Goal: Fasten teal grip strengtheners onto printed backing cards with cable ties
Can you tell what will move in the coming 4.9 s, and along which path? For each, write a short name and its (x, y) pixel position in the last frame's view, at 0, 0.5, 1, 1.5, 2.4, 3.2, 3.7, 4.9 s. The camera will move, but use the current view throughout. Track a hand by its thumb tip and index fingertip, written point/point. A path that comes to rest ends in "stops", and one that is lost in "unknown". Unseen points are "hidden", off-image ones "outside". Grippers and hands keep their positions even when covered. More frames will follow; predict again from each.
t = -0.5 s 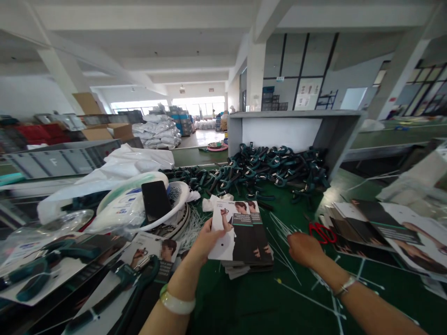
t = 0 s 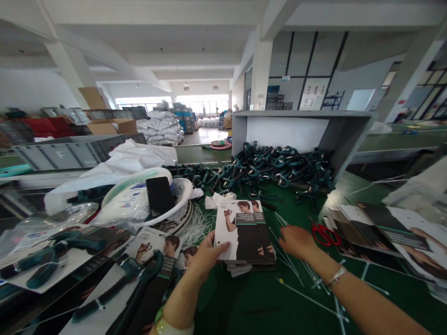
printed backing card: (244, 234) (244, 234) (245, 234) (245, 234) (240, 236) (244, 239) (246, 231) (250, 224)
white cable tie: hidden hidden hidden (282, 224) (253, 236) (264, 250) (245, 250) (260, 241)
left hand: (230, 242)/(224, 231) (231, 248)/(225, 235) (230, 248)/(222, 234) (231, 249)/(223, 236) (227, 247)/(223, 238) (245, 252)/(244, 252) (250, 253)/(250, 249) (259, 236)/(257, 241)
right hand: (284, 240)/(284, 240) (279, 241)/(279, 236) (298, 241)/(297, 245) (281, 235)/(284, 232) (250, 237)/(245, 239) (262, 251)/(257, 252) (263, 263)/(258, 249) (270, 246)/(265, 241)

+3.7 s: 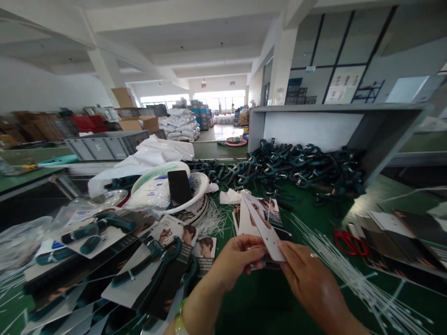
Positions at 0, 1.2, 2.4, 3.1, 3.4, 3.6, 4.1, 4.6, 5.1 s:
printed backing card: (263, 228) (269, 221) (253, 227) (265, 228) stops
teal grip strengthener: hidden hidden hidden (281, 189) (270, 192) (261, 194) (263, 221) (266, 201) (259, 225)
white cable tie: (261, 247) (278, 240) (248, 236) (255, 241) stops
left hand: (267, 249)/(266, 246) (279, 233)/(275, 239) (231, 226)/(234, 231) (249, 241)/(245, 224) (251, 243)/(246, 225) (252, 244)/(247, 226) (250, 244)/(242, 222) (250, 244)/(242, 223) (241, 232)/(239, 219)
right hand: (280, 262)/(274, 247) (289, 245)/(283, 240) (269, 228)/(268, 227) (292, 191)/(290, 187) unknown

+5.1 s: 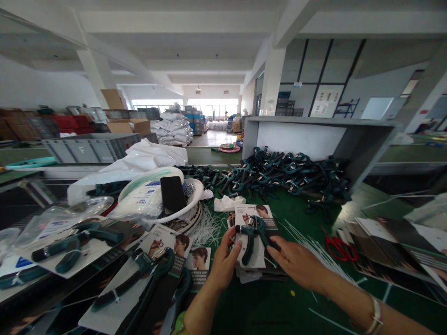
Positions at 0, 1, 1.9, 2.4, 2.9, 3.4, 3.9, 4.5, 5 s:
white cable tie: (251, 251) (256, 229) (258, 230) (260, 226) hidden hidden hidden (247, 247) (247, 240)
left hand: (238, 242)/(236, 228) (255, 227)/(261, 226) (256, 228)/(263, 229) (258, 229)/(263, 224) (261, 224)/(266, 225) (254, 232)/(254, 224) (261, 230)/(256, 227) (243, 224)/(236, 217) (240, 243)/(243, 241)
right hand: (273, 243)/(270, 236) (260, 229)/(260, 234) (260, 231)/(262, 237) (258, 231)/(264, 236) (261, 228)/(258, 229) (261, 226)/(259, 230) (263, 239)/(264, 244) (272, 255)/(272, 258) (253, 240)/(250, 242)

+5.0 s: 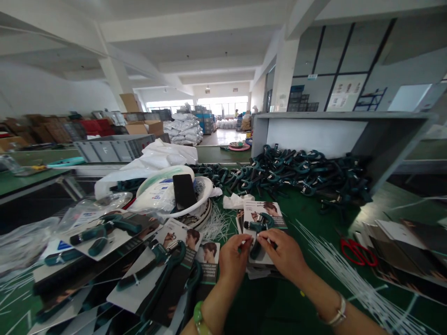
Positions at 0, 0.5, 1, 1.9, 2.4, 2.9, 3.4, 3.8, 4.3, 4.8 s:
red scissors: (358, 252) (358, 252) (358, 252) (358, 252) (358, 252) (358, 252) (358, 252) (358, 252) (358, 252) (351, 247)
white cable tie: (255, 237) (255, 237) (258, 237) (256, 237) (263, 236) (265, 237) (256, 241) (260, 247) (262, 242) (263, 238)
left hand: (248, 240)/(251, 238) (250, 240)/(256, 238) (255, 239)/(258, 238) (254, 239)/(256, 240) (259, 240)/(259, 232) (261, 240)/(264, 238) (253, 243)/(254, 238) (257, 238)/(252, 233) stops
right hand: (261, 237)/(258, 239) (261, 238)/(258, 239) (261, 240)/(257, 242) (260, 236)/(257, 235) (270, 232)/(269, 237) (274, 232)/(273, 238) (264, 237)/(262, 241) (265, 248)/(266, 252) (267, 247)/(266, 252) (360, 249)/(353, 248)

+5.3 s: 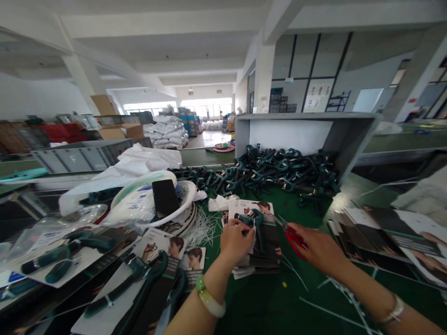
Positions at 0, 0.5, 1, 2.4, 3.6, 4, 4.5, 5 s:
printed backing card: (253, 232) (253, 231) (253, 232) (248, 230) hidden hidden (120, 273) (120, 273)
teal grip strengthener: (252, 225) (252, 221) (253, 223) (248, 227) hidden hidden (124, 260) (124, 260)
red scissors: (291, 234) (273, 221) (270, 224) (259, 227) (315, 230) (322, 234) stops
white cable tie: hidden hidden hidden hidden hidden hidden (317, 218) (286, 234)
left hand: (252, 229)/(251, 232) (251, 226)/(251, 231) (252, 226)/(251, 232) (243, 231)/(239, 232) unknown
right hand: (297, 240)/(288, 225) (284, 228)/(269, 222) (276, 229)/(264, 223) (264, 245)/(258, 235) (305, 235)/(309, 239) (309, 235)/(308, 241) (315, 211)/(315, 215) (284, 218)/(285, 223)

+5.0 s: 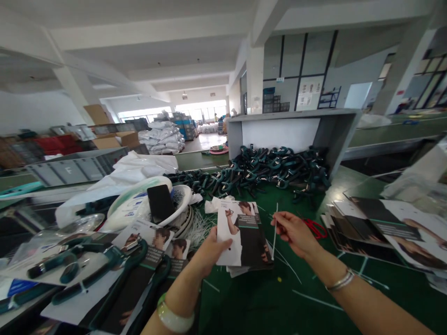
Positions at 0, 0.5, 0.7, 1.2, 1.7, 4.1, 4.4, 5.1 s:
printed backing card: (244, 238) (249, 244) (247, 242) (248, 241) (243, 242) (216, 253) (213, 255) (233, 252)
white cable tie: (275, 231) (249, 239) (249, 236) (247, 237) (248, 246) (225, 247) (225, 251) hidden
left hand: (234, 238)/(227, 230) (242, 245)/(239, 234) (243, 244)/(239, 233) (242, 244)/(236, 227) (240, 246)/(232, 229) (221, 254)/(227, 244) (217, 253)/(219, 243) (225, 259)/(228, 246)
right hand: (272, 215)/(275, 220) (256, 242)/(258, 249) (262, 242)/(263, 247) (260, 242)/(258, 248) (258, 251)/(255, 251) (231, 252)/(227, 256) (231, 250)/(229, 254) unknown

